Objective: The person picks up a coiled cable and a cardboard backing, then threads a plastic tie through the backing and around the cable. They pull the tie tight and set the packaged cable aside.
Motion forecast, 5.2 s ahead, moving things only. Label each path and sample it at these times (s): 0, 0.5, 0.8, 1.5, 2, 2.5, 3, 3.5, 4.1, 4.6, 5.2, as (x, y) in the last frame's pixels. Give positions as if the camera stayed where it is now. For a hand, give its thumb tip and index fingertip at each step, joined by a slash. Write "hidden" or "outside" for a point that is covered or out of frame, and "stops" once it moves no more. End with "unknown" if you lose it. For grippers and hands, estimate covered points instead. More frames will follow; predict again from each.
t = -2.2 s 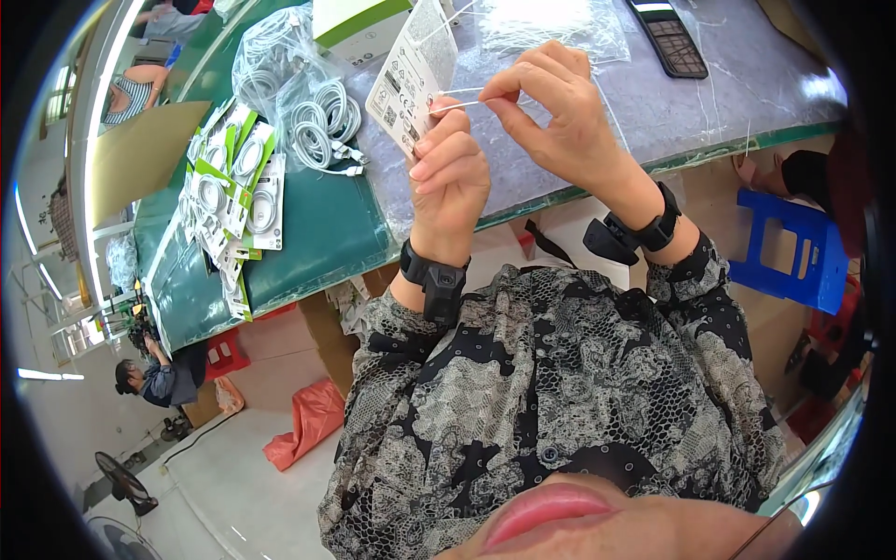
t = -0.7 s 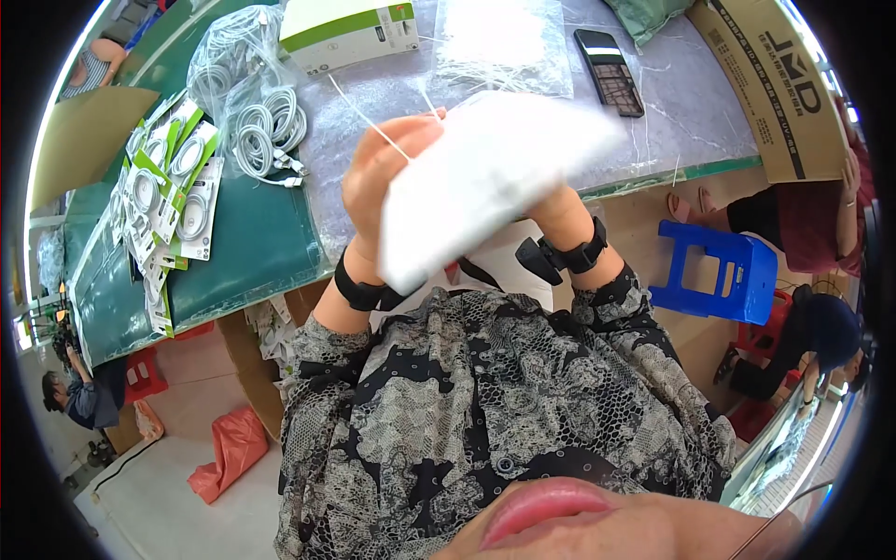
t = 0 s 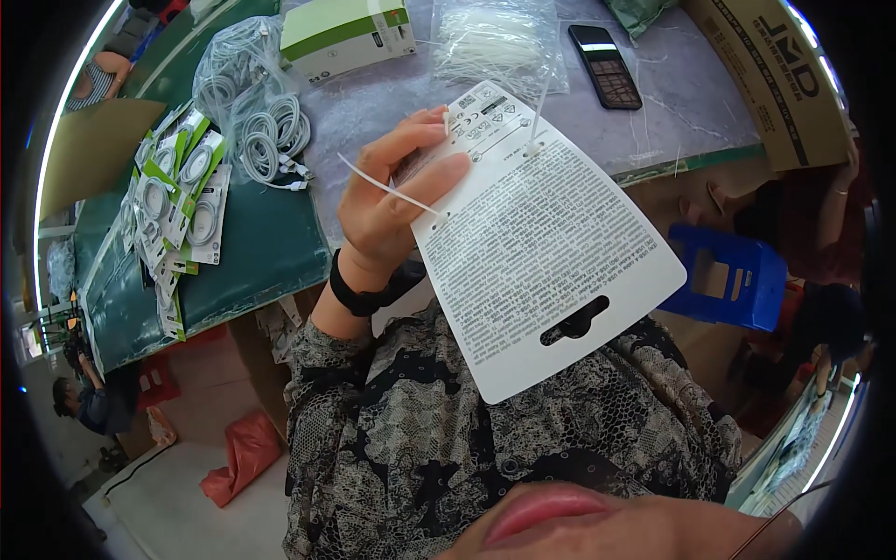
green and white backing card with coiled cable attached: (539, 238) (550, 251) (539, 235) (395, 76) (416, 86) (530, 161) (551, 212) (464, 126) (391, 141) (364, 105) (351, 99)
white plastic tie: hidden hidden hidden (456, 138) (458, 141) (471, 115) (482, 95) (456, 140) (420, 209) (399, 155) (371, 144)
left hand: (461, 182)/(467, 163) (465, 188)/(475, 170) (457, 190)/(462, 167) (432, 143)/(420, 118) (441, 149)/(422, 130) (457, 164)/(461, 139) (461, 192)/(466, 168) (423, 183)/(419, 154) (403, 199)/(401, 160) (376, 155)/(373, 119) (358, 151)/(349, 109)
right hand: (483, 163)/(474, 128) (508, 163)/(499, 132) (521, 168)/(507, 140) (486, 146)/(479, 135) (484, 148)/(477, 134) (457, 149)/(455, 126) (560, 221)/(565, 190) (464, 178)/(462, 138) (444, 174)/(440, 143) (428, 159)/(417, 128) (389, 140)/(372, 101)

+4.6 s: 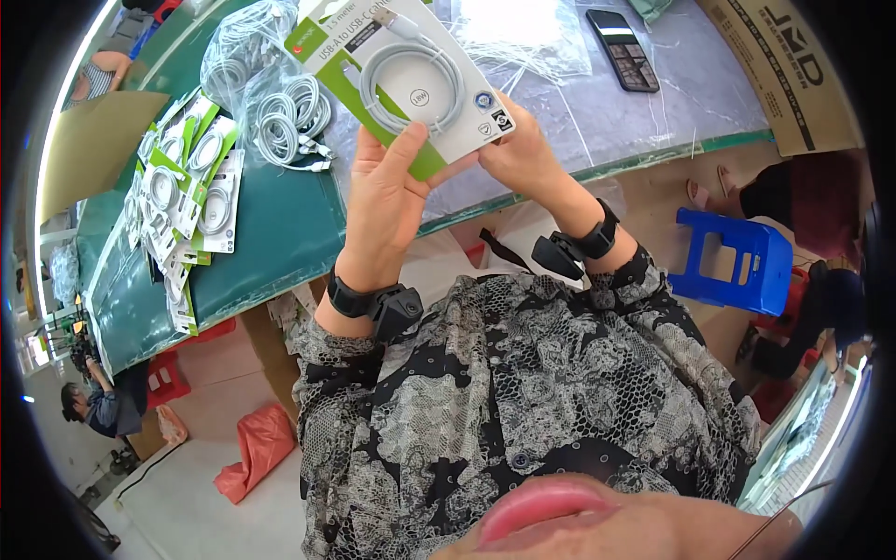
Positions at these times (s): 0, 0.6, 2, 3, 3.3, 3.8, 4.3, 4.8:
green and white backing card with coiled cable attached: (399, 77) (351, 67) (392, 80) (449, 84) (444, 70) (425, 86) (436, 84) (426, 99)
white plastic tie: (433, 129) (401, 118) (414, 133) hidden hidden hidden hidden hidden
left hand: (415, 126)/(410, 91) (392, 123)/(377, 83) (396, 111)/(388, 84) (428, 110)/(431, 97) (432, 105)/(434, 94) (430, 122)/(422, 116) (447, 128)/(426, 123) (426, 122)/(418, 117)
right hand: (462, 133)/(451, 102) (420, 114)/(403, 75) (448, 143)/(432, 117) (479, 127)/(472, 101) (494, 88)/(493, 67) (480, 62)/(492, 46) (437, 91)/(450, 83) (461, 52)/(469, 25)

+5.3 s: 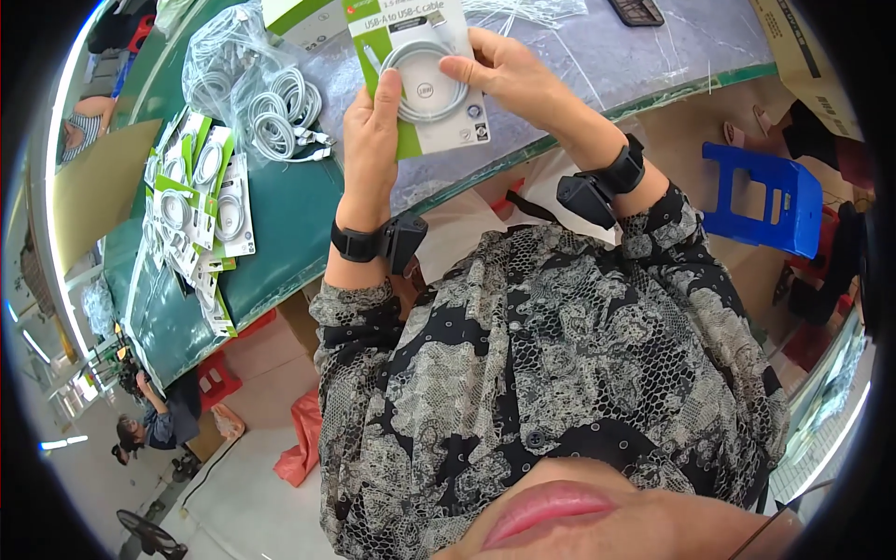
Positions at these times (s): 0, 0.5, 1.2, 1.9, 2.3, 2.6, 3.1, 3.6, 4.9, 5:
green and white backing card with coiled cable attached: (417, 67) (414, 98) (213, 160) stops
coiled white USB cable: (295, 101) (295, 101) (295, 101) (331, 102) (346, 73) (382, 74) (402, 87) (441, 105) (422, 91) (419, 90)
left hand: (392, 77)/(405, 70) (408, 135)/(397, 110) (253, 151)/(246, 153) (308, 132)/(319, 120) (312, 119)/(331, 100) (344, 113)/(365, 94) (359, 120)/(382, 96) (400, 112)/(427, 107) (400, 86)/(409, 105) (394, 83)/(405, 100)
right hand: (438, 68)/(437, 58) (429, 96)/(428, 95) (427, 100)/(416, 101) (383, 118)/(359, 110) (472, 43)/(419, 50) (444, 60)/(424, 52) (447, 71)/(447, 76) (441, 77)/(441, 97) (446, 73)/(433, 80) (440, 75)/(430, 81)

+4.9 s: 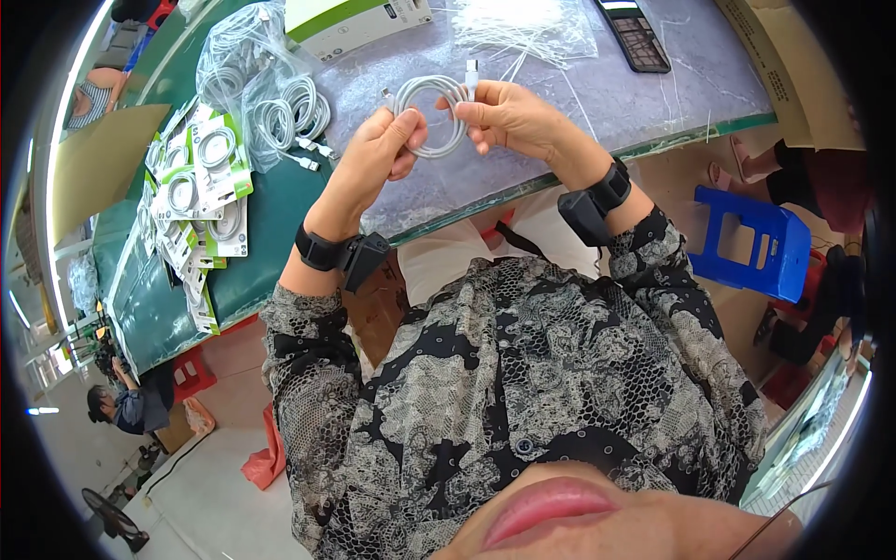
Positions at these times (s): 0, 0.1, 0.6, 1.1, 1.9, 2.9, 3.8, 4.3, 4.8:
coiled white USB cable: (431, 116) (429, 114) (456, 60) (421, 65) (427, 61) (459, 88) (365, 81) (389, 49) (400, 52)
green and white backing card: hidden hidden outside (370, 25) (445, 59) (470, 97) (404, 77) (452, 33) (466, 37)
white plastic tie: hidden hidden hidden hidden hidden hidden (497, 77) (466, 93) (471, 87)
left hand: (411, 110)/(418, 128) (406, 105)/(414, 123) (348, 28)/(329, 19) (326, 21)/(321, 23) (416, 87)/(420, 73) (457, 111)/(456, 86) (368, 99)/(366, 83) (387, 69)/(399, 58) (390, 74)/(410, 65)
right hand: (457, 101)/(443, 106) (451, 103)/(440, 107) (477, 72)/(463, 75) (444, 71)/(431, 70) (468, 81)/(469, 64) (493, 130)/(481, 108) (516, 64)/(515, 61) (499, 101)/(497, 96) (499, 99)/(496, 94)

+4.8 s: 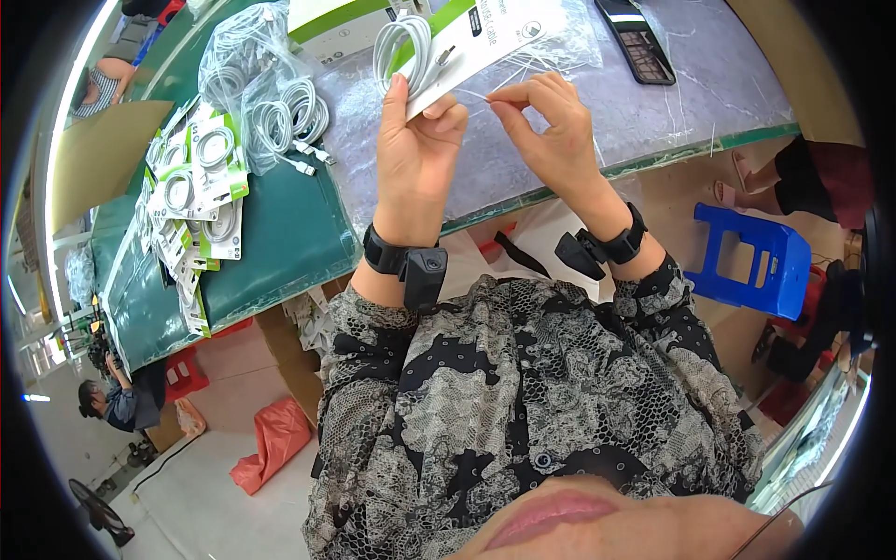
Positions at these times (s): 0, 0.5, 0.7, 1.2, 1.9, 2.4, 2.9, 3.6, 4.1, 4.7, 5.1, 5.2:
coiled white USB cable: (402, 56) (415, 62) (422, 65) (417, 76) (478, 93) (502, 99) (496, 103) (496, 101) (492, 103) (487, 113) (546, 143) (553, 147)
green and white backing card: (469, 42) (477, 48) (494, 57) (474, 67) (494, 96) (492, 89) (497, 93) (492, 104) (488, 104) (459, 109) (511, 137) (516, 140)
white plastic tie: (473, 94) (463, 97) (464, 101) (482, 122) (517, 144) (520, 140) (512, 142) (520, 155) (504, 149) (486, 119) (472, 96) (472, 87)
left hand: (390, 77)/(411, 69) (403, 83)/(425, 73) (421, 91)/(455, 79) (425, 100)/(454, 85) (468, 125)/(479, 99) (480, 126)/(484, 101) (475, 124)/(484, 101) (481, 140)/(485, 111) (476, 142)/(478, 112) (480, 160)/(457, 127) (501, 187)/(479, 148) (493, 181)/(473, 145)
right hand: (501, 107)/(499, 101) (487, 105)/(483, 96) (495, 106)/(491, 84) (577, 95)/(584, 65) (536, 131)/(509, 105) (547, 146)/(532, 135) (537, 157)/(526, 143) (542, 149)/(532, 141) (536, 160)/(528, 154) (515, 159)/(510, 158) (505, 164)/(503, 156) (510, 166)/(506, 161)

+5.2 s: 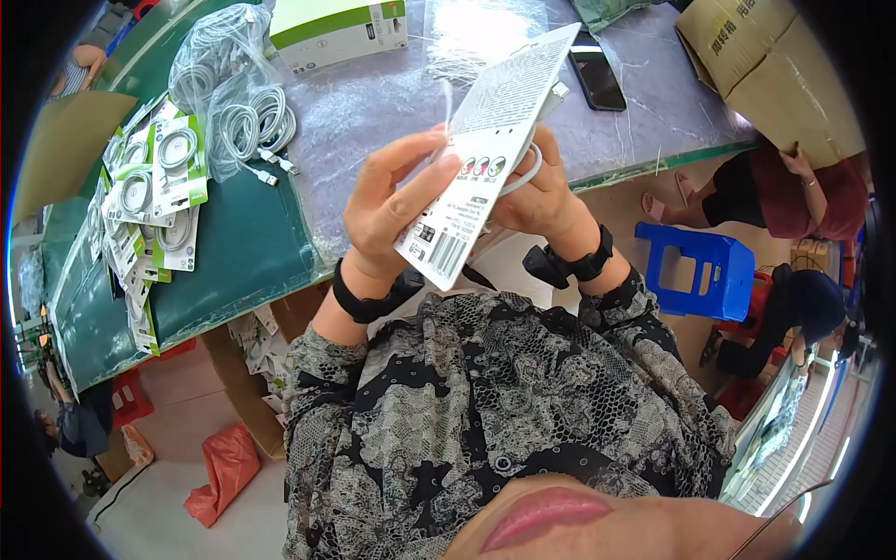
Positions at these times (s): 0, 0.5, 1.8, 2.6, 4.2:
coiled white USB cable: (521, 161) (426, 96) hidden (494, 145) (436, 114)
green and white backing card: (487, 154) (420, 92) (505, 181) (443, 152) (419, 114)
white plastic tie: (448, 104) (437, 151) hidden hidden (454, 151)
left hand: (464, 191)/(453, 154) (410, 134)/(402, 105) (459, 213)/(472, 181) (445, 177)/(450, 150) (423, 147)/(410, 120)
right hand: (477, 179)/(474, 174) (459, 165)/(453, 153) (492, 216)/(475, 184) (511, 208)/(505, 192) (471, 134)/(469, 122)

